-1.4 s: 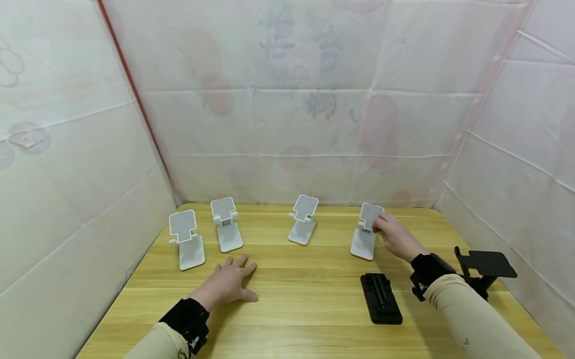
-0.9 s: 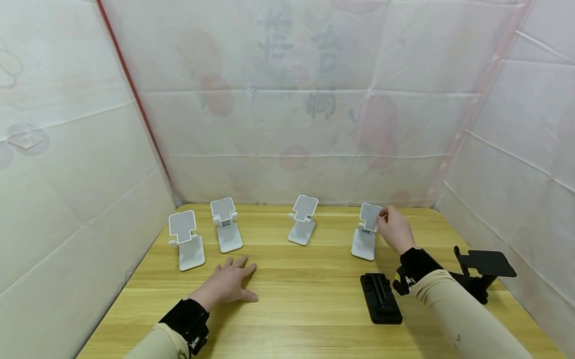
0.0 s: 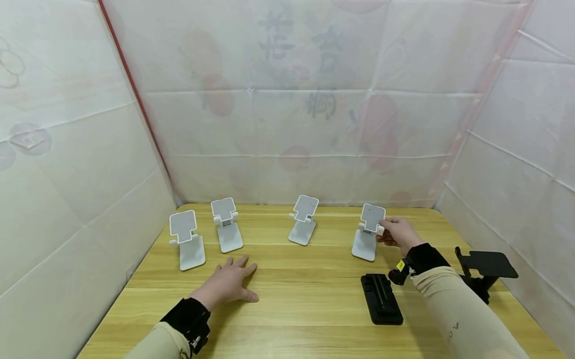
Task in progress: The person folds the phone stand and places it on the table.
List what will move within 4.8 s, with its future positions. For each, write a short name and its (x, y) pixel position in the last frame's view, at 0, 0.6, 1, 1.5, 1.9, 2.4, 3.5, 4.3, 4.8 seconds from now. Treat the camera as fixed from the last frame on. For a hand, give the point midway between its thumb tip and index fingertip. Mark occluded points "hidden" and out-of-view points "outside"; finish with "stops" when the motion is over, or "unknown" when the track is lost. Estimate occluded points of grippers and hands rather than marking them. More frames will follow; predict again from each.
white folding phone stand: (368, 232) (368, 232) (363, 227) (349, 221) (338, 220) (323, 222) (305, 229) (308, 232) (311, 232)
left hand: (251, 286) (251, 286) (251, 286) (252, 285) (261, 271) (283, 248) (296, 250) stops
right hand: (379, 223) (375, 224) (368, 220) (356, 215) (344, 215) (330, 216) (312, 224) (319, 230) (322, 232)

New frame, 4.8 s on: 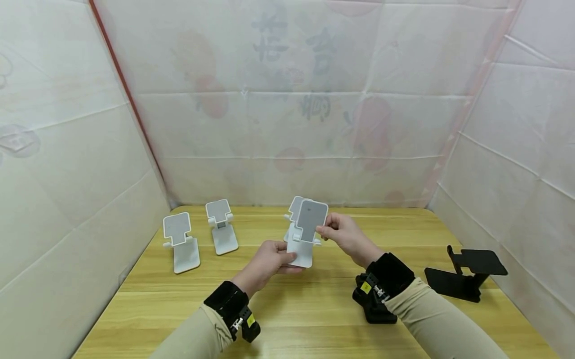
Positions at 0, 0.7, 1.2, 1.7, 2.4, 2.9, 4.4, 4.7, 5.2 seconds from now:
white folding phone stand: (306, 232) (308, 235) (308, 238) (309, 239) (307, 240) (301, 240) stops
right hand: (317, 233) (318, 233) (316, 232) (316, 230) (318, 231) (318, 226) (312, 238) (311, 239) (309, 242)

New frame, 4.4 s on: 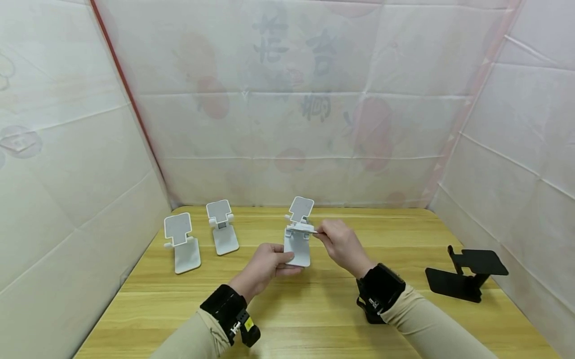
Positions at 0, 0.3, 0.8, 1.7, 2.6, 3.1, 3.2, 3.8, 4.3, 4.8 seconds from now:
white folding phone stand: (298, 242) (298, 242) (299, 240) (298, 240) (295, 239) (298, 241) (300, 244) (306, 265) (309, 286) (311, 291)
left hand: (291, 255) (292, 253) (293, 248) (289, 240) (286, 242) (289, 248) (291, 251) (296, 275) (292, 284) (275, 267)
right hand: (312, 238) (312, 239) (310, 242) (312, 245) (305, 252) (305, 248) (307, 246) (311, 270) (316, 289) (319, 298)

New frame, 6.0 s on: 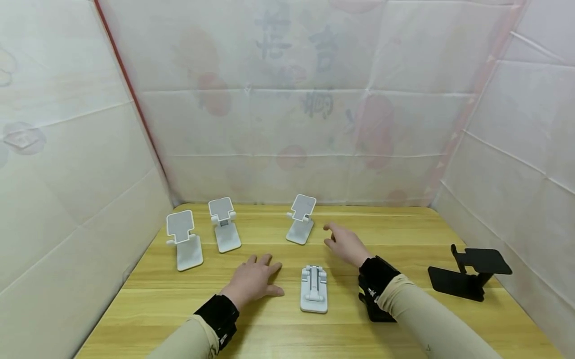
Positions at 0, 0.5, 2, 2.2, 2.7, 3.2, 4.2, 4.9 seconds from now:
white folding phone stand: (301, 219) (301, 219) (322, 235) (322, 235) (323, 236) (324, 235) (322, 229) (306, 226)
right hand: (321, 237) (301, 227) (329, 240) (328, 239) (330, 233) (329, 230) (327, 224) (313, 221)

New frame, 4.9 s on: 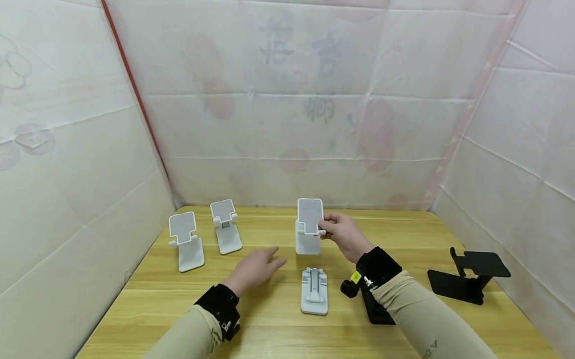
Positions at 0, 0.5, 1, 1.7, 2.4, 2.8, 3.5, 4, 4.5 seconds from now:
white folding phone stand: (309, 226) (297, 226) (296, 226) (296, 230) (299, 231) (302, 234) (305, 238) stops
left hand: (278, 255) (283, 240) (284, 242) (285, 246) (288, 250) (292, 253) (295, 255) stops
right hand: (314, 223) (304, 223) (303, 225) (305, 231) (308, 233) (310, 234) (311, 234) (311, 231) (313, 230)

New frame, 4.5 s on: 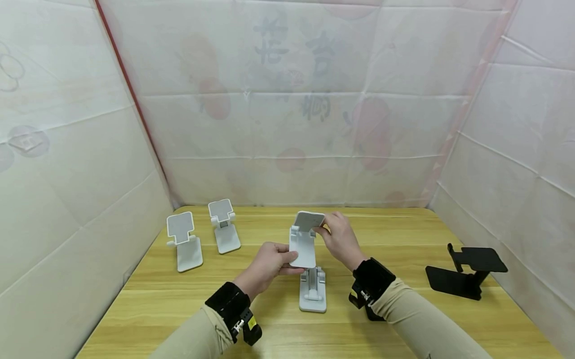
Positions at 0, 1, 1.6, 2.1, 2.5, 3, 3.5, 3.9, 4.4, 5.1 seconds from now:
left hand: (296, 255) (289, 254) (289, 253) (289, 249) (289, 246) (282, 237) (283, 235) (283, 236) (285, 237) (287, 242)
right hand: (310, 228) (309, 222) (309, 225) (308, 226) (306, 233) (305, 236) (304, 242) (301, 243) (305, 236) (303, 248)

